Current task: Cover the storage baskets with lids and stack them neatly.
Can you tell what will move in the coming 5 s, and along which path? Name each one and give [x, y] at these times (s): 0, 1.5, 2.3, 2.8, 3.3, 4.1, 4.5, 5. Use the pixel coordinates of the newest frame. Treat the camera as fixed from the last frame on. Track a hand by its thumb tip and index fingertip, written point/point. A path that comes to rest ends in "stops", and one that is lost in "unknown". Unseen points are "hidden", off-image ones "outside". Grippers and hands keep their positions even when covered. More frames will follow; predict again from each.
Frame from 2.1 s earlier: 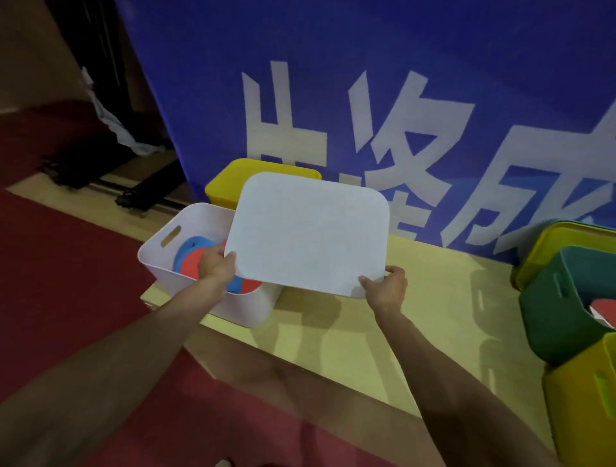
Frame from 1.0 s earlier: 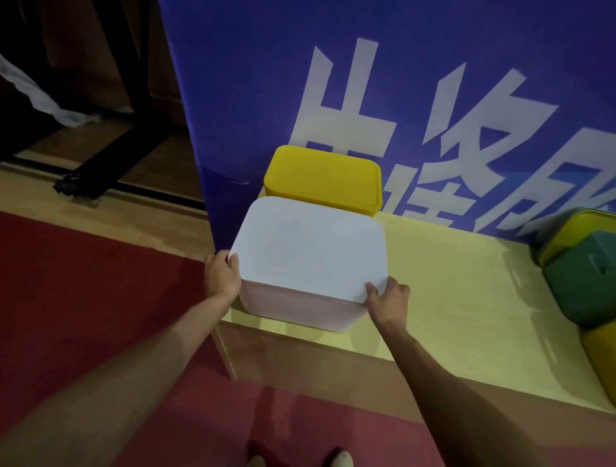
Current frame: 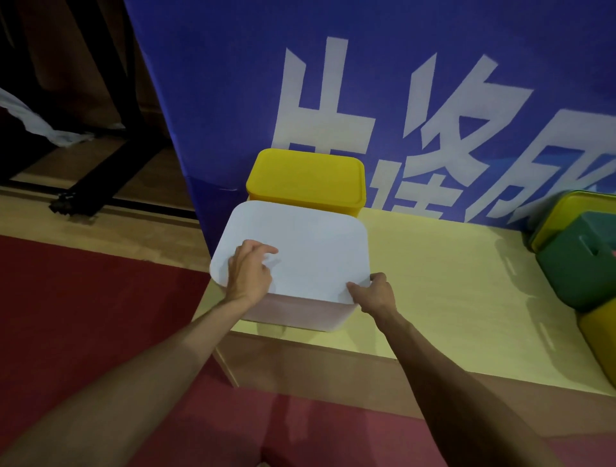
white plastic lid: [293, 250] hidden hidden hidden hidden [365, 236] stops
teal plastic lid: hidden hidden outside outside outside [602, 174] [533, 186] [561, 184]
left hand: [257, 265]/[274, 249] [581, 198]/[580, 196] [584, 186]/[579, 185] [573, 193]/[565, 193] [577, 184]/[565, 192] [544, 166]/[547, 169] [500, 183]/[481, 186] [524, 200]/[517, 192]
right hand: [350, 281]/[367, 280] outside [614, 189]/[605, 185] [605, 194]/[596, 198] [612, 188]/[600, 189] [582, 167]/[569, 167] [558, 183]/[555, 163] [594, 190]/[606, 183]

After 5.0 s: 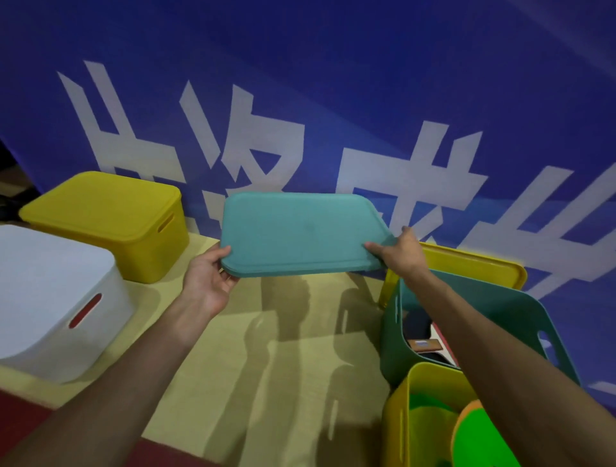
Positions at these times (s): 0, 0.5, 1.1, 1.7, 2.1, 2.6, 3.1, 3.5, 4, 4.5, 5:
teal plastic lid: [303, 233] [448, 287] [493, 316] [478, 326] stops
yellow plastic lid: [457, 268] [457, 268] [457, 268] [457, 268] [457, 268] [457, 268] [457, 268] [457, 268] [452, 271] [449, 272] [390, 245]
left hand: [234, 249]/[235, 239] [363, 309]/[361, 303] [417, 325]/[410, 316] [409, 329]/[403, 322] [410, 330]/[403, 321] [412, 333]/[396, 305] [392, 261]/[396, 253] [372, 238]/[377, 233] [369, 234]/[374, 233] [370, 244]/[374, 242] [337, 219]/[324, 231]
right hand: [367, 243]/[394, 235] [521, 315]/[533, 295] [566, 368]/[573, 351] [548, 376]/[554, 361] [547, 377]/[559, 358] [549, 380]/[564, 360] [474, 299]/[475, 282] [429, 258]/[439, 248] [416, 244]/[422, 241] [415, 243]/[416, 248] [368, 224]/[364, 225]

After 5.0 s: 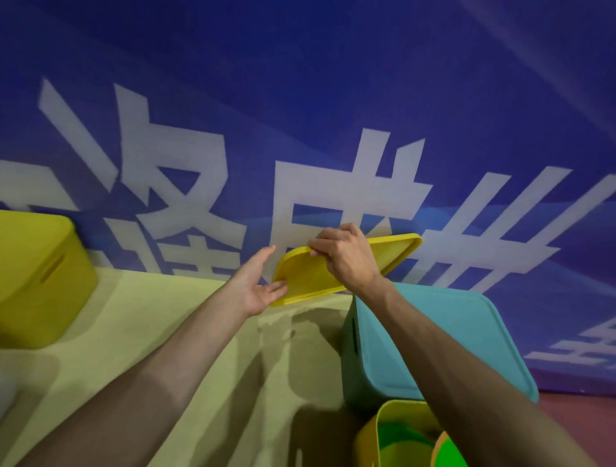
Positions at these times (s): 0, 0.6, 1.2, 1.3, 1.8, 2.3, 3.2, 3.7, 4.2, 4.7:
yellow plastic lid: [342, 268] [196, 308] [276, 335] [323, 349] [505, 441] outside outside outside outside outside
left hand: [278, 247]/[266, 259] [198, 321]/[192, 303] [204, 445]/[193, 400] outside/[223, 431] outside/[359, 465] outside outside outside outside/[406, 461] [412, 462]/[403, 418]
right hand: [314, 249]/[311, 250] [242, 312]/[241, 306] [379, 325]/[386, 290] [430, 334]/[422, 304] outside outside outside outside outside outside/[556, 438]

